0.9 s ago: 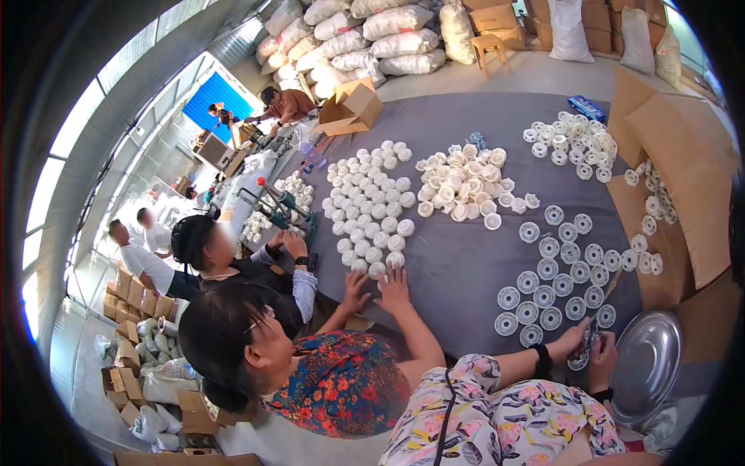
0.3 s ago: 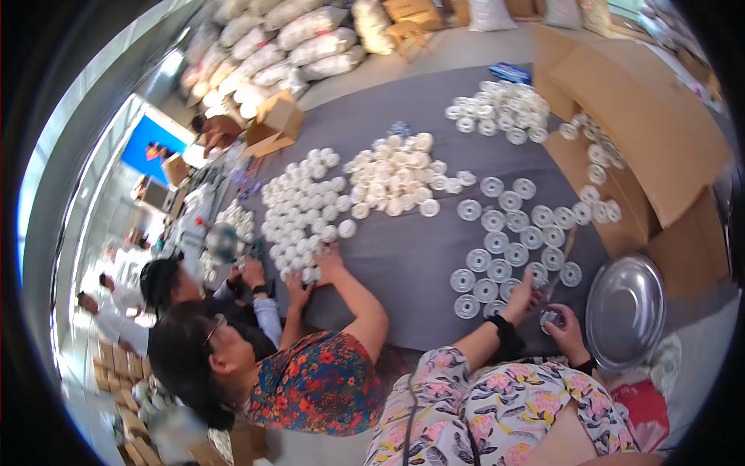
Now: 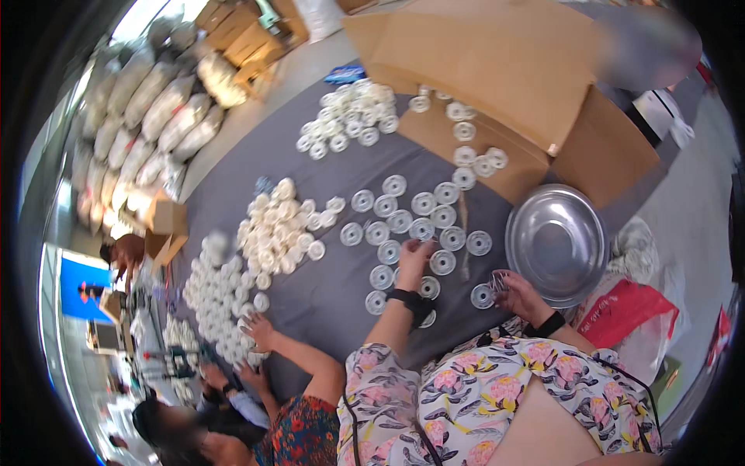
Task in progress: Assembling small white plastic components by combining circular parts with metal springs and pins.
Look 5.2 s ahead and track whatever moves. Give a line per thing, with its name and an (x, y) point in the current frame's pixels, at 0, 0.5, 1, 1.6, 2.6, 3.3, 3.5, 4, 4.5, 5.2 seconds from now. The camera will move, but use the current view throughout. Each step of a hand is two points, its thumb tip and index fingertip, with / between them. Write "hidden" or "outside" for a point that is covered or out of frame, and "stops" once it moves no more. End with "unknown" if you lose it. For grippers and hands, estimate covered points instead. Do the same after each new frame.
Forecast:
white plastic disc: (482, 296) (482, 296) (482, 296) (482, 296) (482, 304) (474, 292) (474, 294) (477, 299) (408, 290) (413, 294)
small bunch of metal springs: (498, 283) (523, 272) (488, 272) (508, 267) hidden hidden hidden hidden hidden hidden
left hand: (429, 240)/(422, 239) (431, 208)/(419, 193) (480, 267)/(482, 267) (449, 226)/(442, 209) (428, 220)/(423, 210) (474, 302)/(471, 281) (477, 303)/(466, 287) (482, 311)/(471, 285) (420, 293)/(400, 281) (428, 293)/(409, 273)
right hand: (507, 278)/(497, 274) (532, 262)/(520, 267) (500, 268)/(497, 261) (507, 266)/(506, 257) (483, 307)/(480, 290) (481, 298)/(483, 285) (479, 301)/(482, 283) (480, 285)/(473, 286) (485, 284)/(479, 284) (523, 255)/(519, 253)

